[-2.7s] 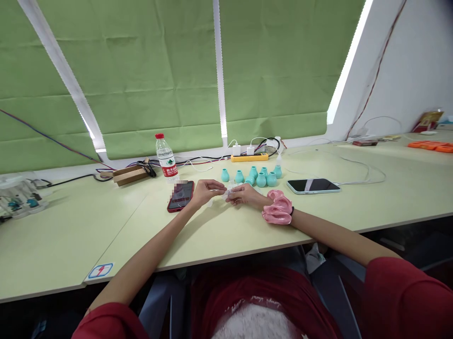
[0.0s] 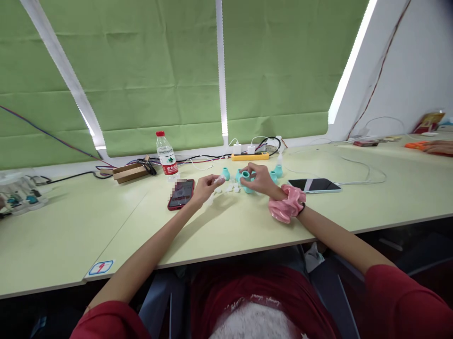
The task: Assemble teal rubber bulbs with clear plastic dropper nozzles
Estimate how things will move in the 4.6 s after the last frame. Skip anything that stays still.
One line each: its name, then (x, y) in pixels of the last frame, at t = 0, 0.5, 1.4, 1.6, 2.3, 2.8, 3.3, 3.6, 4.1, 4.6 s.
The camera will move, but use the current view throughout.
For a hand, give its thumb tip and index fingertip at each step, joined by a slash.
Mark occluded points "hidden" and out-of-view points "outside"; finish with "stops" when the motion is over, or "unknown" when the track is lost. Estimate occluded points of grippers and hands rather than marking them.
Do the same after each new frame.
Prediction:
teal rubber bulb: (246, 176) (240, 188) (239, 190) (239, 190) (241, 193) (243, 186) (240, 190) (241, 190) (243, 194) (248, 198)
clear plastic dropper nozzle: (220, 180) (231, 187) (231, 189) (231, 188) (234, 193) (234, 183) (231, 188) (232, 187) (232, 190) (235, 190)
small translucent nozzle cap: hidden hidden hidden hidden hidden hidden (217, 189) (223, 184) (224, 187) (227, 188)
left hand: (225, 180)/(224, 181) (228, 188)/(227, 186) (229, 189)/(231, 188) (230, 188)/(231, 188) (236, 195)/(237, 193) (219, 191)/(219, 185) (222, 191)/(225, 180) (227, 189)/(225, 182) (226, 193)/(226, 185) (228, 193)/(229, 186)
right hand: (243, 179)/(246, 177) (237, 191)/(236, 187) (238, 191)/(236, 188) (237, 192)/(236, 189) (238, 204)/(238, 202) (234, 187)/(238, 189) (234, 194)/(235, 196) (235, 194)/(234, 193) (235, 198)/(238, 201) (235, 197)/(242, 200)

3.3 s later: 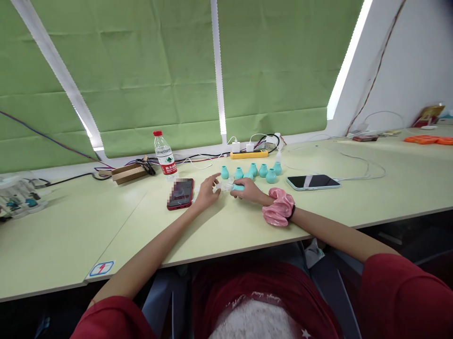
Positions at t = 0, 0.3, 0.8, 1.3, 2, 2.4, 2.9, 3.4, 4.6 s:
teal rubber bulb: (239, 188) (239, 188) (241, 193) (246, 196) (245, 191) (204, 167) (201, 176) stops
clear plastic dropper nozzle: (229, 186) (230, 185) (229, 189) (232, 188) (233, 184) (201, 157) (199, 167) stops
small translucent nozzle cap: (215, 187) (220, 183) (222, 186) (224, 186) (225, 180) (200, 152) (198, 161) stops
left hand: (220, 189)/(223, 178) (225, 188)/(223, 181) (224, 191)/(224, 184) (226, 192)/(227, 184) (226, 184)/(229, 181) (203, 153)/(201, 153) (212, 182)/(210, 171) (227, 188)/(225, 179) (224, 194)/(224, 185)
right hand: (233, 192)/(234, 194) (234, 193)/(232, 192) (234, 196)/(237, 199) (233, 196)/(240, 199) (235, 186)/(233, 192) (238, 173)/(236, 179) (233, 186)/(230, 176) (237, 189)/(236, 183) (224, 189)/(224, 183)

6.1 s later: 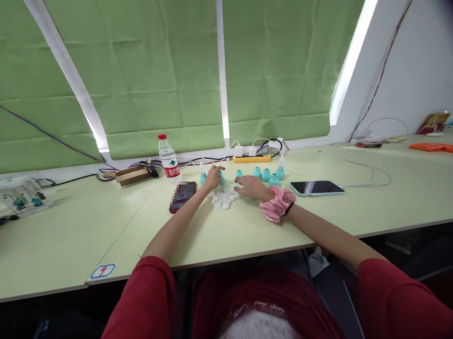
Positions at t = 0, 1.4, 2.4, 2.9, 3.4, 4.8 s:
left hand: (218, 176)/(225, 170) (228, 194)/(227, 186) (224, 194)/(226, 195) (222, 197)/(224, 191) (220, 197)/(222, 192) (225, 203)/(229, 201)
right hand: (235, 189)/(236, 183) (235, 189)/(232, 188) (232, 195)/(231, 193) (235, 193)/(233, 194) (235, 191)/(232, 191) (232, 197)/(227, 194)

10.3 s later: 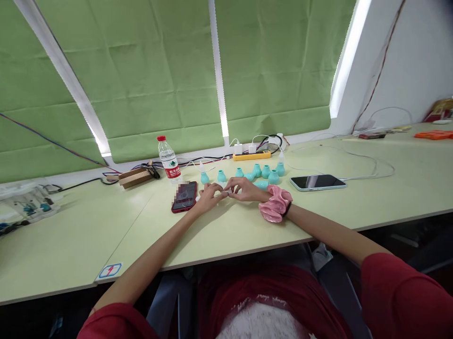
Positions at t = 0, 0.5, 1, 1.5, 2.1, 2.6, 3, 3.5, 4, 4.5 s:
teal rubber bulb: (249, 176) (250, 177) (250, 177) (250, 178) (248, 173) (235, 189) (235, 192) (236, 190) (238, 188) (241, 187)
clear plastic dropper nozzle: (226, 192) (219, 192) (221, 192) (220, 191) (216, 187) (224, 188) (223, 191) (225, 191) (228, 191) (233, 183)
left hand: (228, 194)/(226, 195) (224, 191)/(220, 191) (228, 193)/(223, 191) (227, 194)/(224, 192) (220, 191)/(218, 185) (222, 190)/(222, 188) (222, 191)/(223, 190) (227, 193)/(226, 188) (230, 196)/(230, 190) (225, 197)/(222, 193)
right hand: (229, 195)/(224, 192) (245, 178)/(246, 180) (242, 178)/(244, 162) (251, 181)/(249, 175) (246, 175)/(242, 170) (237, 187)/(237, 181) (234, 196)/(231, 188) (233, 196)/(230, 190) unknown

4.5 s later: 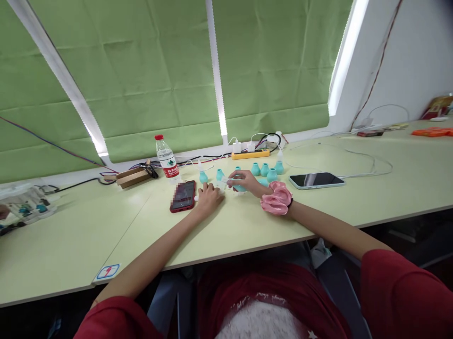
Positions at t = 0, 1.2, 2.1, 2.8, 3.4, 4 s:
teal rubber bulb: (239, 186) (235, 187) (235, 187) (250, 173) stops
clear plastic dropper nozzle: (231, 182) (225, 187) (225, 189) (248, 163) stops
small translucent nozzle cap: hidden (219, 187) (220, 190) (247, 159) stops
left hand: (224, 196)/(221, 193) (219, 193)/(221, 187) (221, 195)/(223, 189) (227, 201)/(225, 188) (224, 197)/(227, 193) (227, 199)/(233, 196)
right hand: (228, 184)/(229, 182) (229, 191)/(226, 186) (226, 193)/(225, 193) (247, 167)/(247, 165) (238, 192)/(234, 188) (234, 191)/(227, 184)

